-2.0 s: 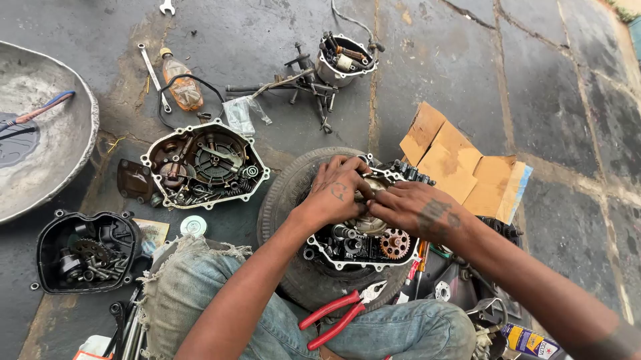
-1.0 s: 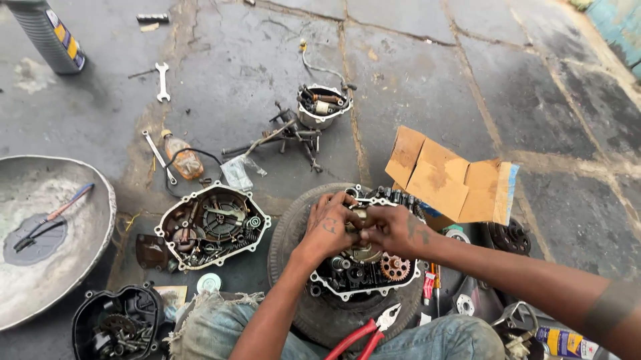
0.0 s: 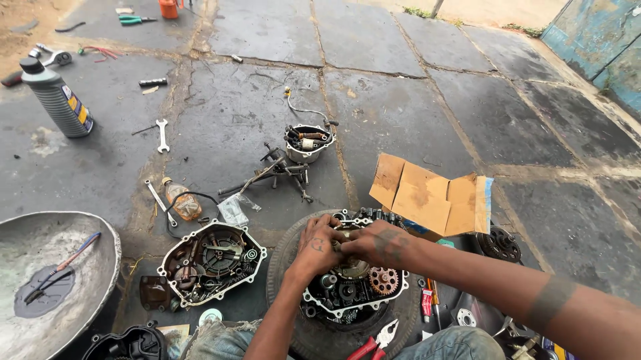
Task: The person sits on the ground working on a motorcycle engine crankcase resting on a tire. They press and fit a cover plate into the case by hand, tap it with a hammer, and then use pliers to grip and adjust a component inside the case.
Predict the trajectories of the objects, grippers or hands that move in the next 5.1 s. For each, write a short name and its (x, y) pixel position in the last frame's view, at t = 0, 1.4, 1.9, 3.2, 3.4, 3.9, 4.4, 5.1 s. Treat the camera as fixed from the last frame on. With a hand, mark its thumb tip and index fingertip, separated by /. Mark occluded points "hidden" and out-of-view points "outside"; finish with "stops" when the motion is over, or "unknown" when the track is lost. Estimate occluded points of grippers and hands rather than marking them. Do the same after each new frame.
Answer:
right hand: (352, 258)/(345, 252) (354, 250)/(365, 241) (352, 250)/(361, 248) (359, 250)/(365, 240) (347, 254)/(362, 262) (358, 251)/(363, 243) (347, 254)/(347, 255) (354, 256)/(360, 244)

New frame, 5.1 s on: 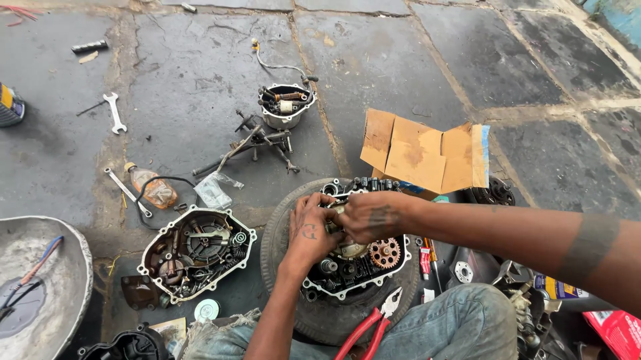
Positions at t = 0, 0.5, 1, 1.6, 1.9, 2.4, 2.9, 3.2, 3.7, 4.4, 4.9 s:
left hand: (343, 241)/(339, 226) (349, 236)/(341, 224) (348, 231)/(342, 221) (344, 229)/(339, 212) (347, 233)/(338, 216) (330, 225)/(326, 210) (324, 224)/(320, 211) (331, 221)/(323, 210) (337, 230)/(330, 219) (336, 218)/(334, 200) (339, 227)/(333, 215)
right hand: (352, 231)/(357, 217) (354, 232)/(364, 218) (343, 223)/(357, 233) (351, 229)/(358, 217) (349, 228)/(358, 219) (343, 226)/(340, 222) (338, 227)/(336, 221) (329, 207)/(330, 213) (343, 225)/(324, 213) (344, 190)/(335, 181) (361, 216)/(338, 209)

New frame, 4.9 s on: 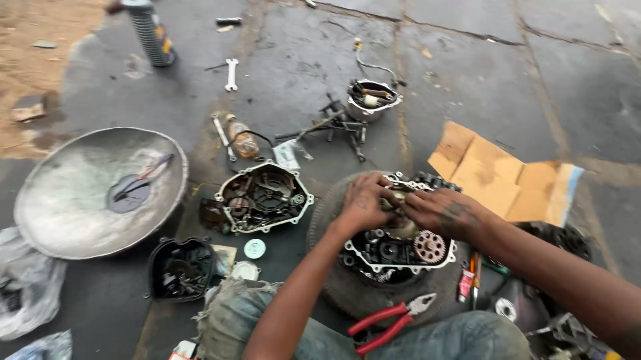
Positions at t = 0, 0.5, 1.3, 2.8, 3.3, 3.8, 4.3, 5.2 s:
right hand: (422, 216)/(402, 203) (417, 214)/(424, 208) (399, 213)/(405, 220) (413, 217)/(426, 218) (396, 216)/(415, 225) (413, 220)/(427, 220) (410, 183)/(411, 199) (411, 223)/(405, 207)

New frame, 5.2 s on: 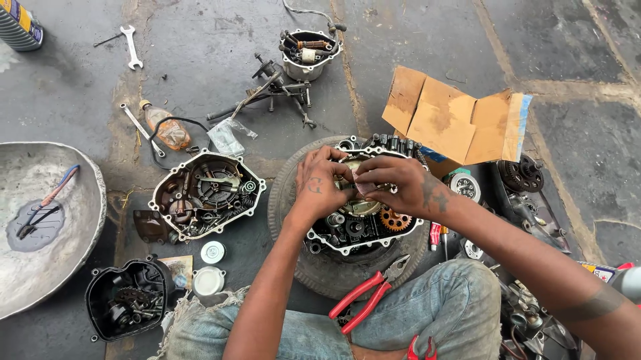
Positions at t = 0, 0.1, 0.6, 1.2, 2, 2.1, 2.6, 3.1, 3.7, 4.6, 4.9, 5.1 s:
left hand: (355, 196)/(351, 183) (358, 198)/(352, 183) (362, 197)/(354, 183) (357, 197)/(354, 179) (364, 197)/(358, 181) (360, 195)/(356, 181) (358, 194)/(352, 184) (359, 200)/(351, 187) (358, 197)/(353, 184) (340, 192)/(330, 172) (348, 195)/(341, 175) (360, 207)/(353, 189)
right hand: (367, 196)/(358, 179) (368, 198)/(357, 187) (368, 195)/(355, 184) (369, 188)/(357, 182) (359, 191)/(356, 181) (368, 185)/(360, 177) (357, 195)/(374, 194) (362, 191)/(381, 182) (359, 188)/(374, 197) (430, 258)/(433, 251) (442, 254)/(442, 250) (426, 251)/(429, 244)

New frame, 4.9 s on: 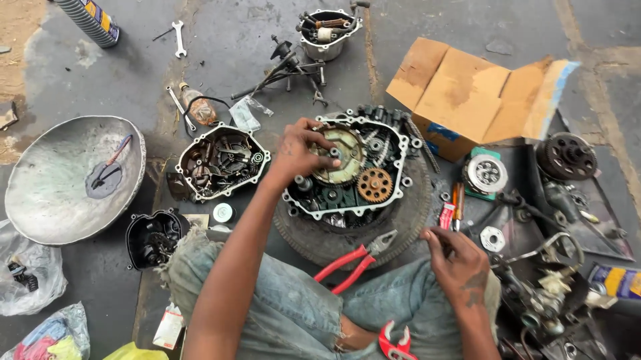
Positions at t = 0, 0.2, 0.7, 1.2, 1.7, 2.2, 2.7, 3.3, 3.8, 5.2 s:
red-handled combination pliers: (357, 258) (357, 258) (363, 269) (368, 279) (356, 286) stops
small metal nut: (445, 196) (445, 196) (445, 196) (445, 196) (445, 196) hidden hidden (349, 162) stops
left hand: (336, 166)/(331, 146) (343, 176)/(337, 158) (330, 174)/(333, 162) (328, 159)/(325, 158) (332, 165)/(334, 146) (362, 179)/(357, 159) (353, 182)/(352, 162) (353, 177)/(349, 161) (349, 175)/(349, 160) (348, 174)/(348, 161)
right hand: (429, 232)/(431, 228) (421, 231)/(425, 224) (441, 259)/(443, 250) (403, 241)/(412, 239) (494, 211)/(498, 202) (464, 218)/(470, 210) (472, 178)/(481, 165) (351, 173)/(353, 153) (347, 171)/(351, 152) (350, 173)/(348, 152)

